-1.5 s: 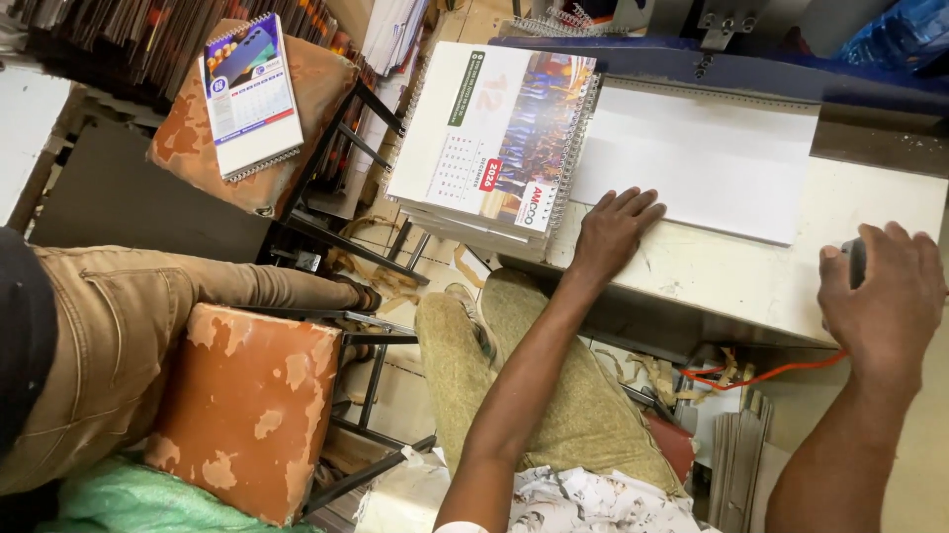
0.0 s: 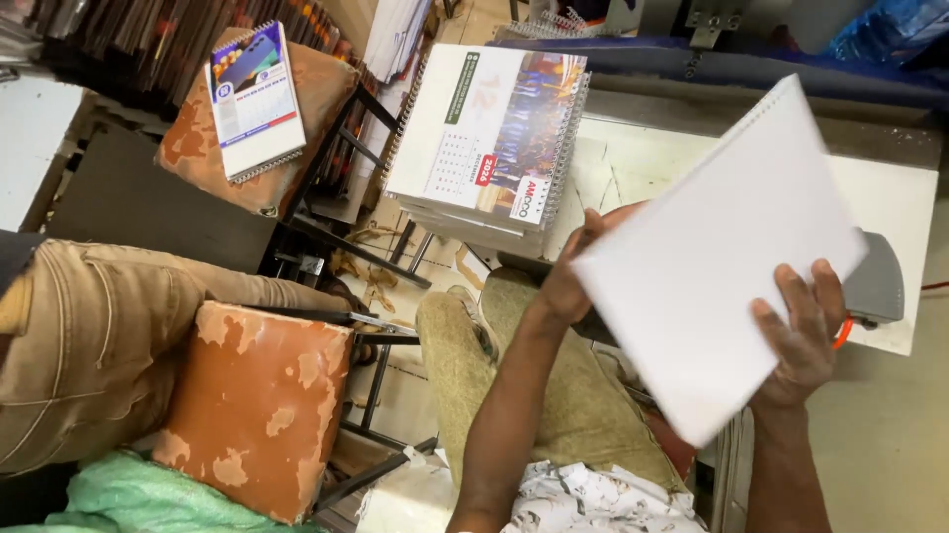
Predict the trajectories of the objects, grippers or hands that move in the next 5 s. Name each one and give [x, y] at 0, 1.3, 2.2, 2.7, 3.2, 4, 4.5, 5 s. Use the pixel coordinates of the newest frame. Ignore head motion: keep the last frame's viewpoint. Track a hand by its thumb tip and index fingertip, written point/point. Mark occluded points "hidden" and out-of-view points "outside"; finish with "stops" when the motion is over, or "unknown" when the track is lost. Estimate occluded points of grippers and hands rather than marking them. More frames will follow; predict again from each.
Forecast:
white wire-bound calendar: [722, 255] [741, 271] [771, 261] [755, 266] [754, 268] [751, 277] [758, 302] [716, 208]
left hand: [606, 224]/[665, 208] [610, 292]/[623, 271] [609, 292]/[626, 273] [613, 288]/[624, 270] [607, 302]/[620, 268] [607, 295]/[625, 268] [615, 271]/[639, 256] [667, 248]/[695, 213]
right hand: [721, 348]/[764, 299] [723, 323]/[716, 274] [713, 322]/[726, 279] [716, 315]/[732, 264] [713, 313]/[727, 267] [722, 316]/[723, 269] [799, 351]/[780, 281] [735, 243]/[728, 236]

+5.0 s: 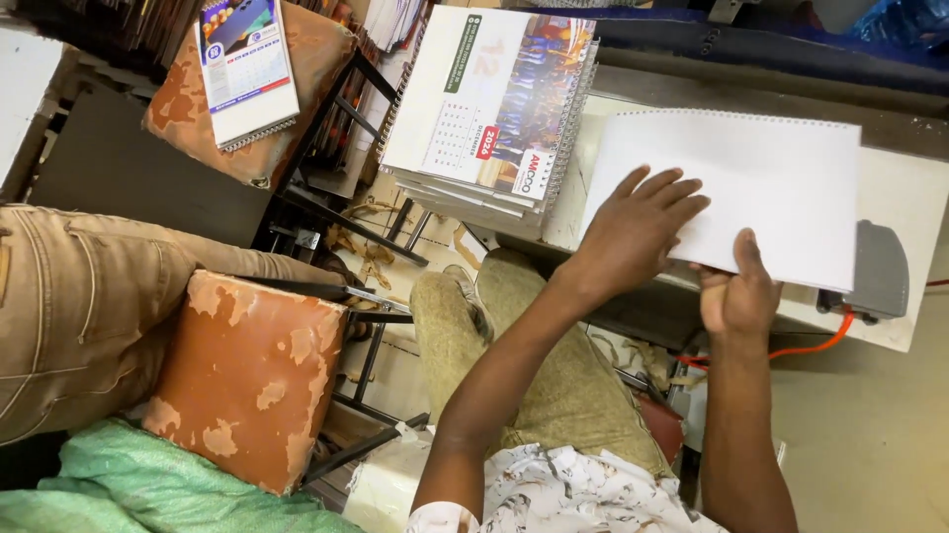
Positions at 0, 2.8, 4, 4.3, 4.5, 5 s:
white wire-bound calendar: [727, 195] [701, 136] [695, 134] [716, 172] [809, 171] [705, 161]
left hand: [674, 235]/[706, 199] [646, 197]/[666, 184] [636, 198]/[661, 177] [695, 240]/[689, 232] [728, 306]/[735, 292] [661, 248]/[681, 241]
right hand: [744, 232]/[737, 225] [861, 8]/[873, 19] [714, 272]/[706, 237] [708, 221]/[709, 236] [812, 258]/[806, 257] [675, 220]/[669, 191]

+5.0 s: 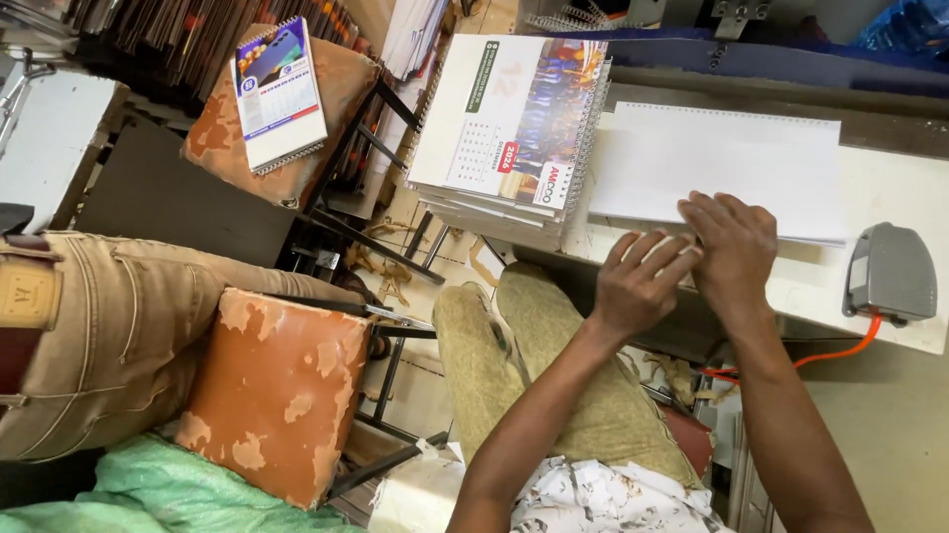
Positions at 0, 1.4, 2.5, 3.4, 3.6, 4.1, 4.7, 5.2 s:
white wire-bound calendar: [716, 172] [709, 151] [825, 155] [788, 267] [785, 266] [767, 277] [761, 273] [756, 261]
left hand: [678, 257]/[697, 250] [640, 210]/[659, 193] [702, 271]/[677, 256] [650, 327]/[643, 318] [658, 330]/[648, 299] [632, 330]/[623, 307] [628, 328]/[622, 307] [634, 335]/[620, 292]
right hand: [689, 230]/[682, 203] [859, 235]/[888, 232] [943, 201]/[927, 172] [789, 305]/[778, 254] [785, 303]/[767, 254] [798, 297]/[779, 248] [793, 296]/[772, 251] [769, 298]/[746, 248]

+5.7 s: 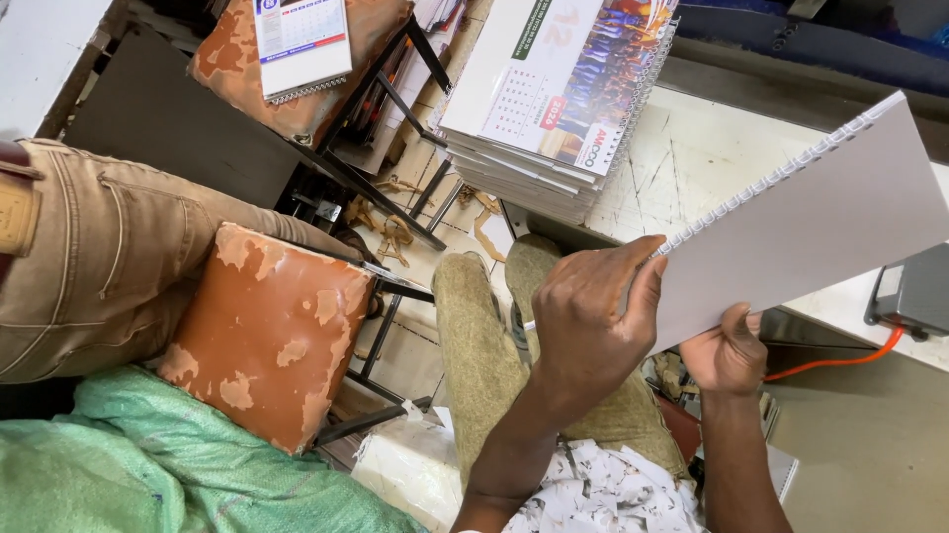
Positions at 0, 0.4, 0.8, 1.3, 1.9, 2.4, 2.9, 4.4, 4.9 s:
white wire-bound calendar: [764, 244] [755, 242] [753, 241] [793, 227] [927, 142] [779, 167] [761, 129] [737, 133] [750, 130]
left hand: [663, 257]/[663, 239] [648, 253]/[649, 236] [639, 254]/[645, 243] [646, 258]/[617, 206] [705, 283]/[696, 250] [706, 232]/[726, 205] [671, 172]/[697, 144] [689, 187]/[708, 181] [698, 184]/[707, 179]
right hand: [741, 297]/[747, 250] [742, 297]/[748, 249] [739, 299]/[752, 251] [809, 306]/[824, 281] outside [747, 222]/[750, 231] [786, 191]/[768, 211] [745, 29]/[730, 19] unknown

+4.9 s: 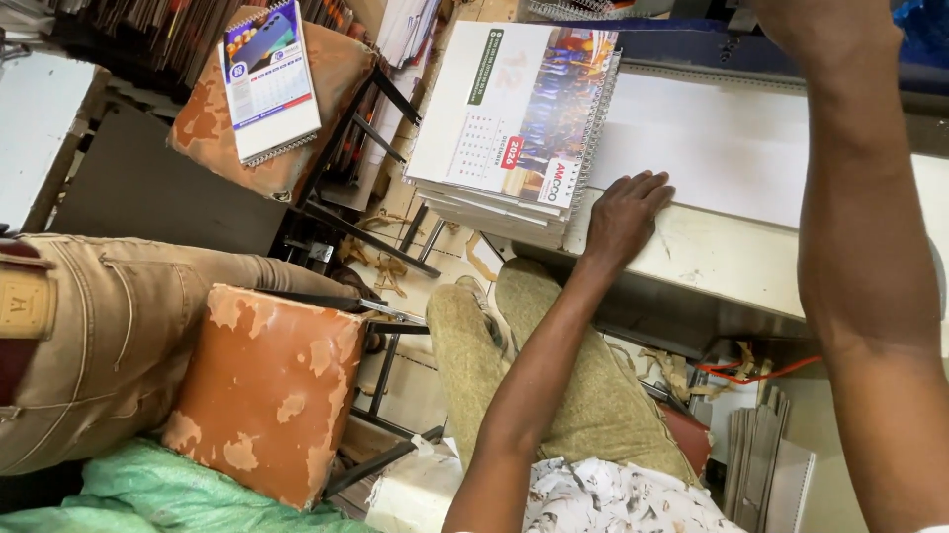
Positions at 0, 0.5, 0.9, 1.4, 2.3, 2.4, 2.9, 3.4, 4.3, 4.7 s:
white wire-bound calendar: [706, 145] [708, 148] [711, 150] [705, 152] [814, 143] [728, 184] [710, 141] [712, 141] [714, 136] [777, 232]
left hand: [665, 201]/[673, 195] [664, 201]/[673, 191] [659, 202]/[673, 192] [654, 200]/[670, 189] [687, 266]/[691, 260] [668, 262]/[681, 253] [646, 203]/[663, 180] [632, 201]/[662, 178] [648, 198]/[669, 184] [650, 260]/[614, 221]

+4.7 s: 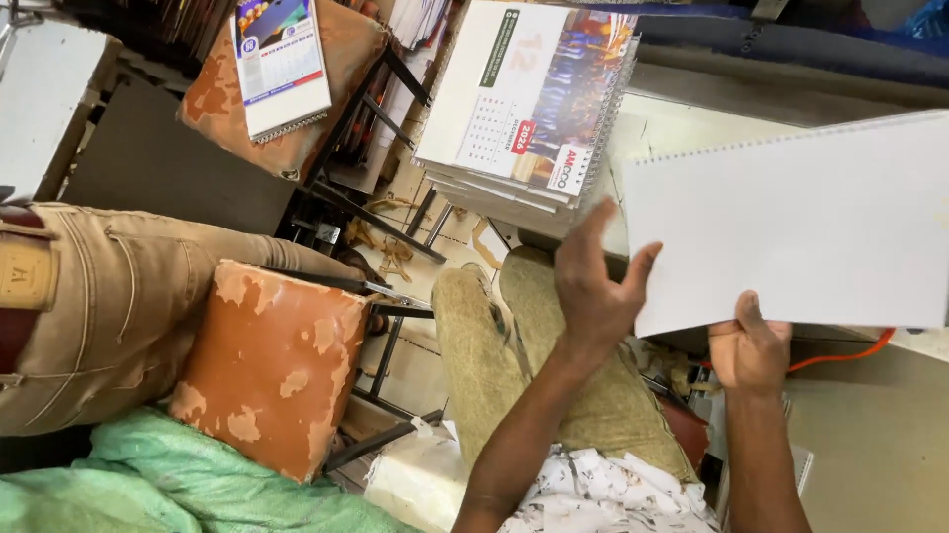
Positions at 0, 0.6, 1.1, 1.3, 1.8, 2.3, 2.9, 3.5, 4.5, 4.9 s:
white wire-bound calendar: [793, 230] [777, 309] [775, 313] [772, 314] [714, 287] [703, 285] [698, 264] [700, 230] [682, 228] [669, 225]
left hand: [663, 252]/[627, 211] [670, 314]/[644, 273] [671, 313]/[644, 276] [666, 311]/[644, 280] [661, 289]/[654, 268] [647, 275]/[644, 264] [718, 310]/[687, 245] [712, 299]/[707, 241] [651, 285]/[665, 245] [629, 277]/[642, 240]
right hand: [744, 293]/[729, 296] [741, 330]/[742, 279] [740, 331]/[737, 280] [737, 332]/[736, 279] [697, 328]/[704, 288] [696, 330]/[705, 289] [720, 319]/[726, 308] [676, 338]/[728, 242] [697, 309]/[703, 270] [689, 297]/[685, 270]

